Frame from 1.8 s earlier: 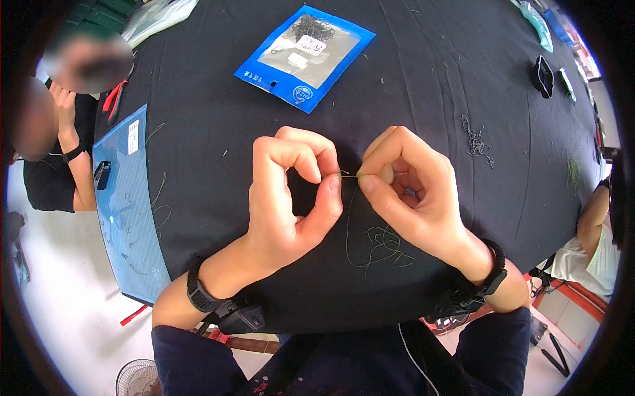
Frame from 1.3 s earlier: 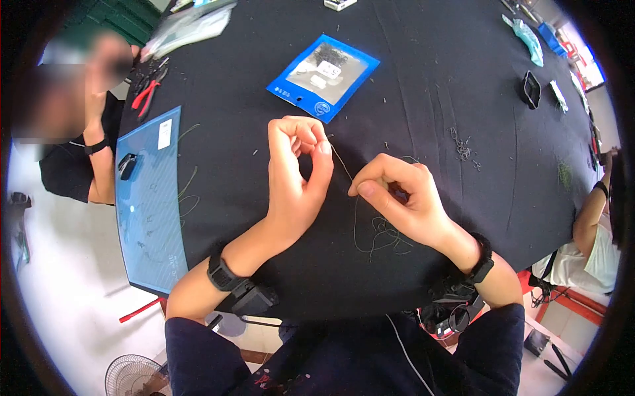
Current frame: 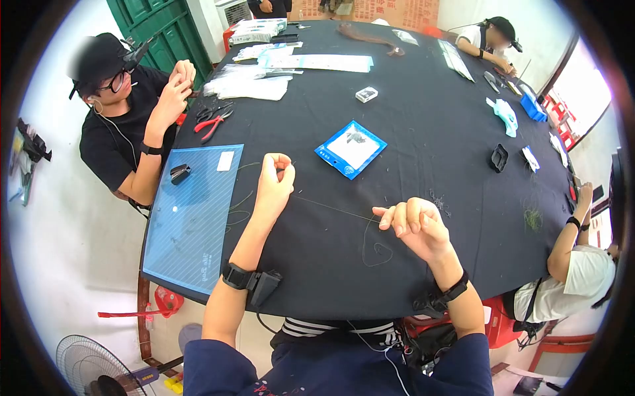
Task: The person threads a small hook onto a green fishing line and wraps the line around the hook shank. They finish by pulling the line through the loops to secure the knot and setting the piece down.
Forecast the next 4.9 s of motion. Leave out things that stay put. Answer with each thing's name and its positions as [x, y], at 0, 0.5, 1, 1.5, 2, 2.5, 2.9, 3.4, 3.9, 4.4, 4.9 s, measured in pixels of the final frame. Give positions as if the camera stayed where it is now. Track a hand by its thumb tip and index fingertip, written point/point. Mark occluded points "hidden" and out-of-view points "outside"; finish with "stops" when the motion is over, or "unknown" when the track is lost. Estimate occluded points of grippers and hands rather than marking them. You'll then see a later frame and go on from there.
green fishing line: [367, 222] [369, 224] [362, 239] [355, 233] [350, 230] [357, 233] [364, 235] [367, 241] [371, 219] [368, 227] [366, 233]
left hand: [293, 166]/[288, 161] [298, 172]/[296, 168] [345, 199]/[351, 195] [351, 201]/[355, 204] [344, 192]/[347, 198] [346, 196]/[349, 197] [351, 207]/[355, 207] [358, 225]/[366, 220] [364, 257]/[380, 246] [358, 218]/[359, 217] [354, 205]/[357, 207]
right hand: [424, 218]/[415, 232] [394, 203]/[384, 199] [365, 217]/[354, 185] [359, 221]/[352, 192] [349, 247]/[351, 247] [354, 229]/[346, 225] [353, 219]/[349, 221] [368, 227]/[367, 230] [387, 195]/[381, 203] [385, 192]/[378, 195] [362, 206]/[358, 193]

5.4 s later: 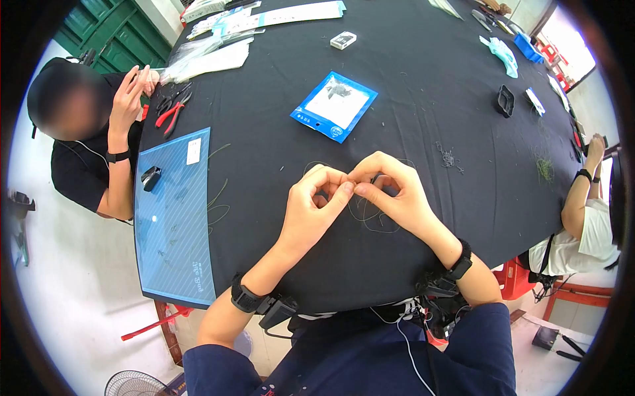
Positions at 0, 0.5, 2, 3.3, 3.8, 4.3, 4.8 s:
green fishing line: [365, 210] [368, 212] [375, 178] [376, 186] [380, 173] [375, 173] [375, 179]
small fishing hook: hidden hidden [350, 180] [341, 181] [330, 170] [333, 168] [326, 163]
left hand: [352, 185]/[350, 189] [342, 176]/[360, 175] [343, 181]/[340, 181] [332, 183]/[330, 182] [323, 172]/[321, 171] [326, 170]/[324, 169] [319, 168]/[317, 167]
right hand: [357, 188]/[355, 178] [364, 178]/[363, 175] [342, 223]/[325, 208] [343, 241]/[335, 248] [447, 131]/[423, 133] [453, 123]/[440, 95] [453, 129]/[441, 99]

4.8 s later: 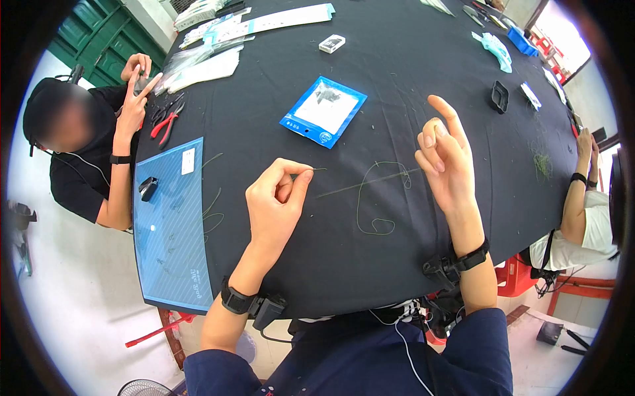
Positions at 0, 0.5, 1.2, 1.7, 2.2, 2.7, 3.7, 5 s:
green fishing line: [363, 184] [358, 205] [361, 206] [362, 212] [358, 215] [353, 210] [359, 216] [360, 219]
small fishing hook: [315, 169] [353, 215] [366, 237] [365, 231] [346, 198] [342, 194] [347, 202] [350, 209]
left hand: [308, 174]/[306, 173] [344, 215]/[345, 214] [352, 239]/[354, 236] [352, 234]/[355, 233] [337, 203]/[332, 203] [334, 201]/[328, 199] [339, 205]/[334, 205] [341, 212]/[341, 209]
right hand: [440, 130]/[429, 99] [378, 205]/[359, 162] [373, 234]/[344, 176] [374, 232]/[345, 181] [356, 212]/[365, 214] [355, 214]/[361, 213] [357, 203]/[361, 200] [355, 214]/[361, 211]

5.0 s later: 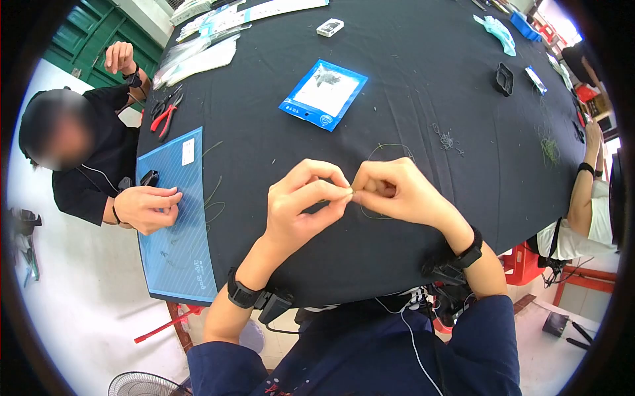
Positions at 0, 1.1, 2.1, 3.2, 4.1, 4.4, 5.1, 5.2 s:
green fishing line: [363, 203] [366, 166] [364, 170] [362, 176] [362, 177] [365, 194] [364, 176] [364, 174]
small fishing hook: [352, 193] [349, 188] [347, 181] [352, 187] [354, 188] [364, 202] [354, 185] [355, 187]
left hand: [344, 196]/[343, 193] [340, 194]/[340, 190] [335, 185]/[336, 182] [338, 191]/[340, 187] [339, 192]/[343, 189] [350, 203]/[348, 203] [340, 188]/[344, 184] [343, 189]/[344, 187]
right hand: [358, 198]/[364, 194] [357, 202]/[360, 201] [353, 212]/[356, 210] [358, 219]/[354, 217] [358, 221]/[354, 217] [372, 186]/[371, 186] [358, 218]/[357, 215] [362, 211]/[360, 207]

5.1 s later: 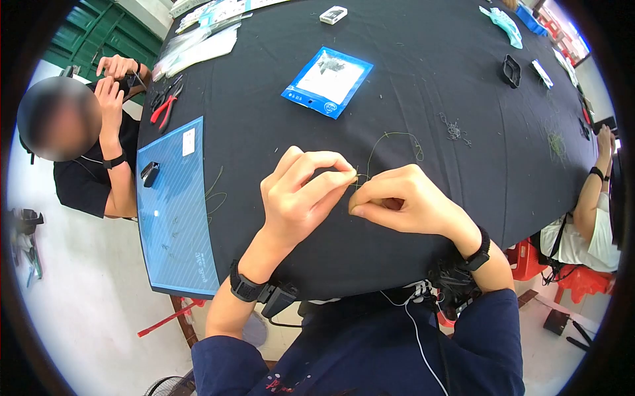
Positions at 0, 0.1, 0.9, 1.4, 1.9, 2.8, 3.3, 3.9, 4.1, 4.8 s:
green fishing line: [369, 166] [369, 164] [371, 197] [372, 188] [373, 193] [371, 193] [371, 198] [371, 196] [370, 193] [372, 201]
small fishing hook: [358, 176] [359, 177] [366, 188] [364, 190] [367, 193] [357, 193] [357, 187] [355, 176] [356, 177] [361, 185]
left hand: [344, 178]/[348, 175] [347, 180]/[348, 177] [353, 189]/[351, 191] [352, 190]/[349, 196] [355, 198]/[345, 201] [347, 194]/[343, 200] [346, 188]/[346, 195] [344, 176]/[341, 185] [345, 178]/[341, 186] [346, 184]/[351, 190]
right hand: [362, 210]/[361, 207] [367, 203]/[364, 199] [366, 171]/[369, 173] [377, 162]/[379, 164] [379, 168]/[381, 172] [371, 172]/[371, 180] [371, 177]/[362, 184] [371, 172]/[360, 174] [372, 170]/[363, 171] [370, 172]/[359, 182]

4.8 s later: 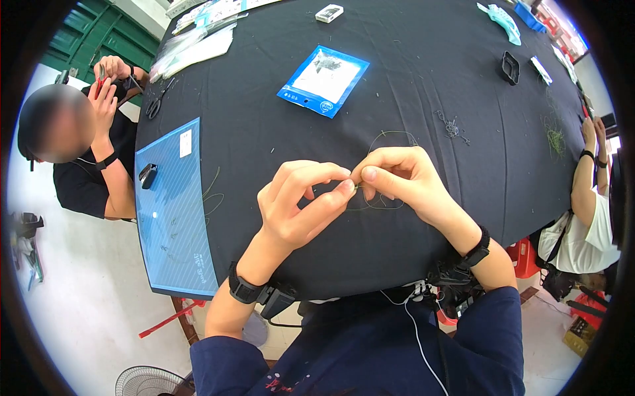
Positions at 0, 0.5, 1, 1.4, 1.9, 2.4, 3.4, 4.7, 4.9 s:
green fishing line: [368, 201] [367, 199] [365, 194] [364, 175] [366, 188] [364, 170] [364, 171] [368, 189] [370, 200]
small fishing hook: [356, 185] [353, 183] [351, 179] [353, 180] [365, 196] [347, 174] [348, 186] [369, 202] [367, 205]
left hand: [342, 184]/[346, 190] [342, 183]/[337, 189] [342, 180]/[335, 186] [340, 179]/[336, 182] [349, 193]/[344, 200] [336, 176]/[331, 180] [336, 184]/[331, 191] [350, 200]/[346, 205] [351, 201]/[347, 207]
right hand: [366, 172]/[354, 182] [369, 170]/[354, 178] [366, 173]/[359, 174] [372, 184]/[368, 182] [370, 171]/[368, 169] [362, 209]/[365, 209] [371, 214]/[374, 208] [376, 180]/[376, 180] [368, 185]/[370, 184]

